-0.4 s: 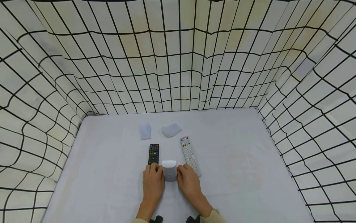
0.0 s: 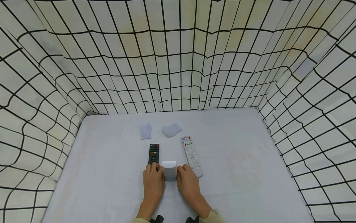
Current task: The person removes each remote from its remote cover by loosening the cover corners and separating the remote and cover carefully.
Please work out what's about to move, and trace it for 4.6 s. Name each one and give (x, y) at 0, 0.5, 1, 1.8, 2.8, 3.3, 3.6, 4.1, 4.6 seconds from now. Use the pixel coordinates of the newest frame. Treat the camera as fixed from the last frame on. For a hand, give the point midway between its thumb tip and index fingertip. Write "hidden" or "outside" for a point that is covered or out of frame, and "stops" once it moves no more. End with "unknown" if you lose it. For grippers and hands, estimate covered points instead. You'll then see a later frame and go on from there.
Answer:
white remote with QR code on its back: (170, 168) (170, 167) (172, 166) (172, 165) (163, 155) (164, 154) (162, 151) stops
translucent remote cover: (170, 176) (170, 176) (171, 175) (171, 177) (175, 166) (179, 160) (178, 156) stops
left hand: (157, 171) (157, 170) (156, 165) (167, 164) (152, 147) (151, 144) (148, 142) stops
right hand: (171, 172) (171, 172) (171, 171) (171, 171) (175, 166) (180, 159) stops

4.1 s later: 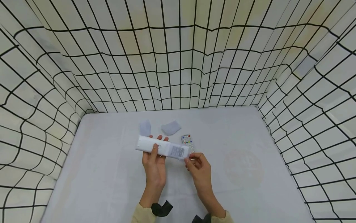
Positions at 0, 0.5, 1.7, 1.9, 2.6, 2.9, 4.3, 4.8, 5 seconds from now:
translucent remote cover: (179, 152) (178, 153) (179, 154) (179, 154) (181, 158) (181, 161) (183, 163) stops

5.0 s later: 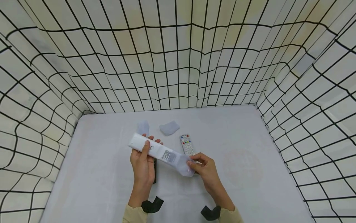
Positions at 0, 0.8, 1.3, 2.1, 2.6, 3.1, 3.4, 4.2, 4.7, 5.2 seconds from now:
white remote with QR code on its back: (155, 150) (152, 150) (153, 150) (154, 151) (156, 151) (155, 151) (154, 151) (146, 153) (143, 160) (144, 162)
translucent remote cover: (182, 164) (183, 165) (184, 167) (185, 164) (186, 164) (187, 163) (186, 163) (191, 154) (194, 135) (192, 124)
left hand: (140, 137) (137, 137) (138, 138) (140, 139) (141, 139) (140, 139) (139, 139) (131, 142) (128, 149) (129, 150)
right hand: (181, 161) (182, 162) (183, 164) (175, 162) (174, 161) (176, 162) (175, 162) (182, 153) (186, 135) (184, 123)

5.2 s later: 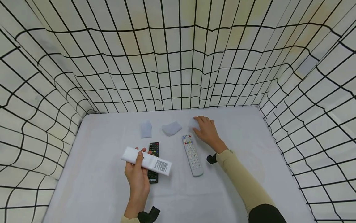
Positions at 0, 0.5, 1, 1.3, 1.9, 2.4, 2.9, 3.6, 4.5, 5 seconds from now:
white remote with QR code on its back: (147, 161) (148, 161) (151, 161) (154, 159) (162, 153) (175, 158) (185, 164) (189, 157) (209, 155) (213, 156)
left hand: (132, 149) (134, 150) (137, 149) (140, 146) (157, 143) (175, 154) (182, 163) (171, 153) (197, 154) (201, 154)
right hand: (187, 123) (185, 126) (185, 126) (185, 125) (182, 139) (176, 153) (178, 151) (186, 146) (206, 146) (210, 148)

